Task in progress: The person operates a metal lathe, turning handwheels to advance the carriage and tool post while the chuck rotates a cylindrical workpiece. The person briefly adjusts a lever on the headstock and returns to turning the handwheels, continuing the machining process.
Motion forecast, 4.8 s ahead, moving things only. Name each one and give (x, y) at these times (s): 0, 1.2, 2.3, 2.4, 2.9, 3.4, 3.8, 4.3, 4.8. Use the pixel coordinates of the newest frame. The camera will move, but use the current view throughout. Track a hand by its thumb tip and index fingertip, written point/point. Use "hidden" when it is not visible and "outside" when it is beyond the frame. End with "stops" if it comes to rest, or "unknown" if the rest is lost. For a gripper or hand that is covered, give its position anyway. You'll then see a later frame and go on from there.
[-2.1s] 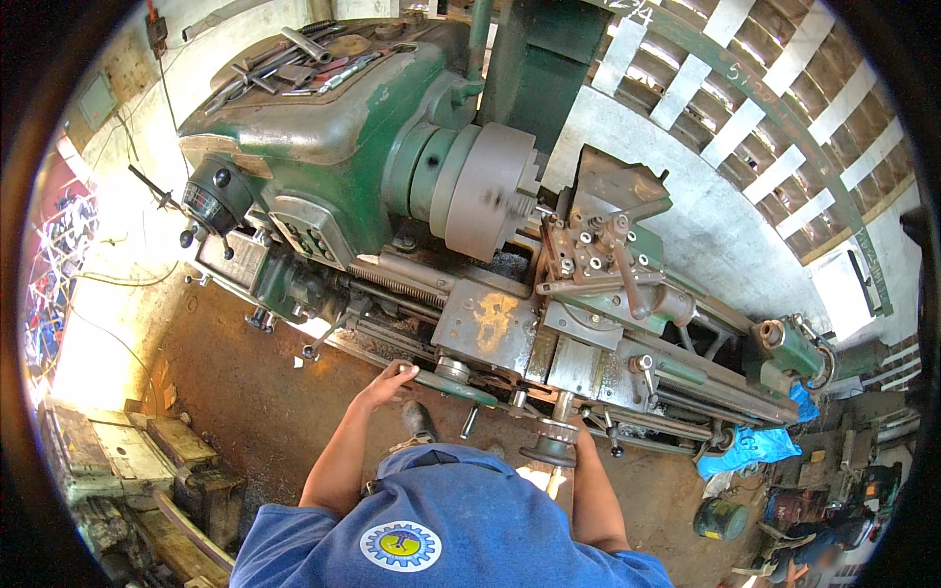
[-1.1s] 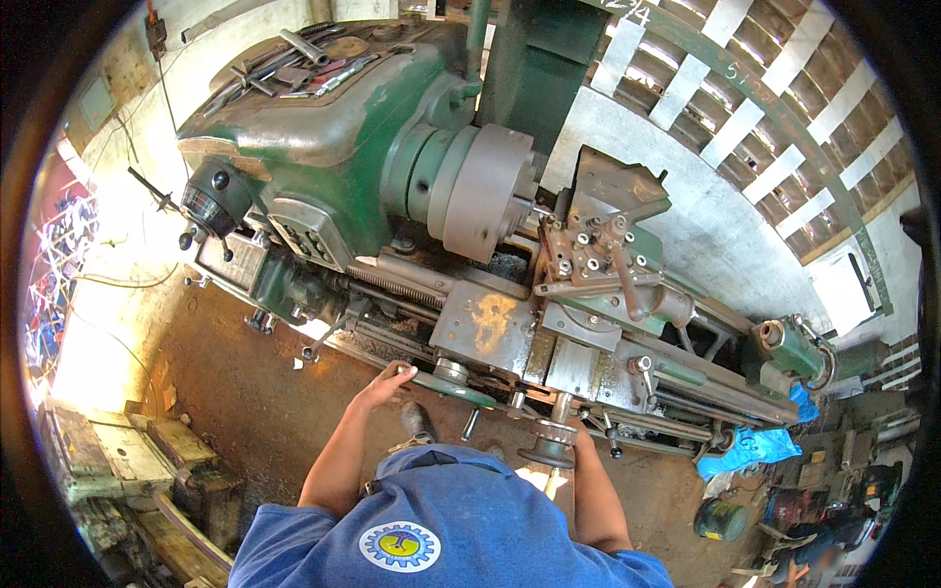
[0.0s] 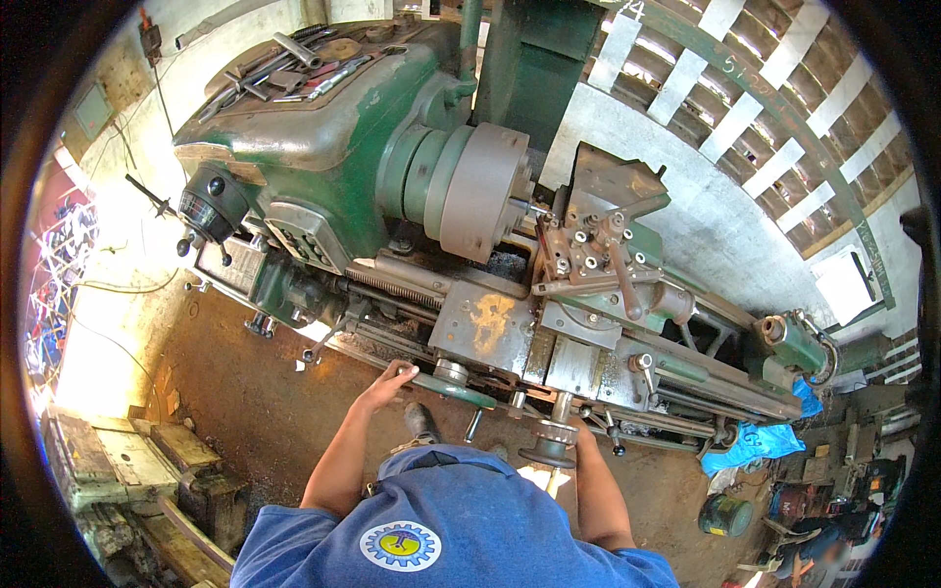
left hand: (414, 368)/(412, 369) (420, 374)/(413, 368) (420, 379)/(411, 372) (420, 379)/(411, 372) (420, 380)/(411, 372) (427, 386)/(412, 374) (436, 389)/(421, 364) (435, 396)/(428, 380) (434, 396)/(432, 381)

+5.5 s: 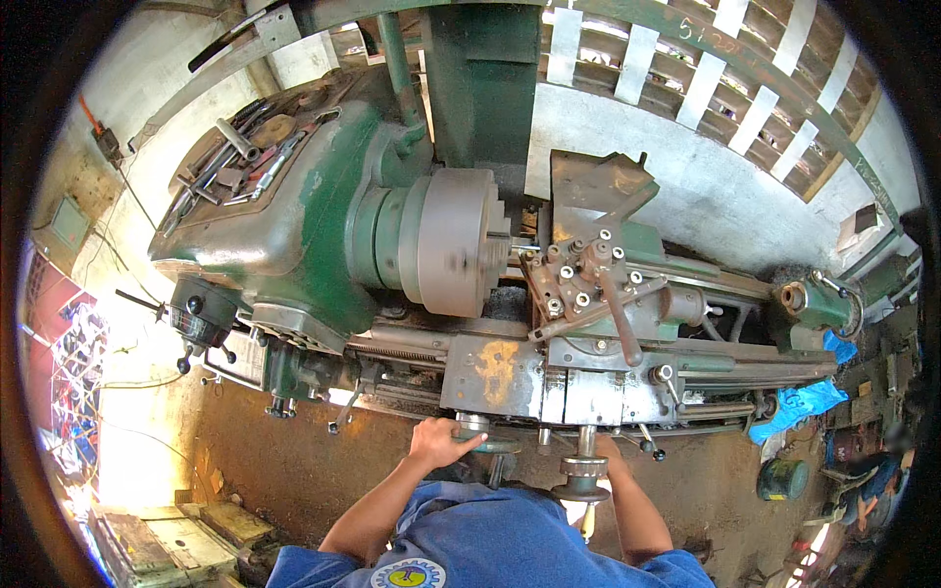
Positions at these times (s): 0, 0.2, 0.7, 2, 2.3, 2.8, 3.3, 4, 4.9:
left hand: (484, 440)/(455, 437) (482, 438)/(457, 435) (476, 436)/(449, 438) (462, 430)/(442, 435) (460, 429)/(442, 435) (454, 427)/(440, 434) (450, 426)/(439, 431) (443, 425)/(435, 428) (435, 423)/(433, 428)

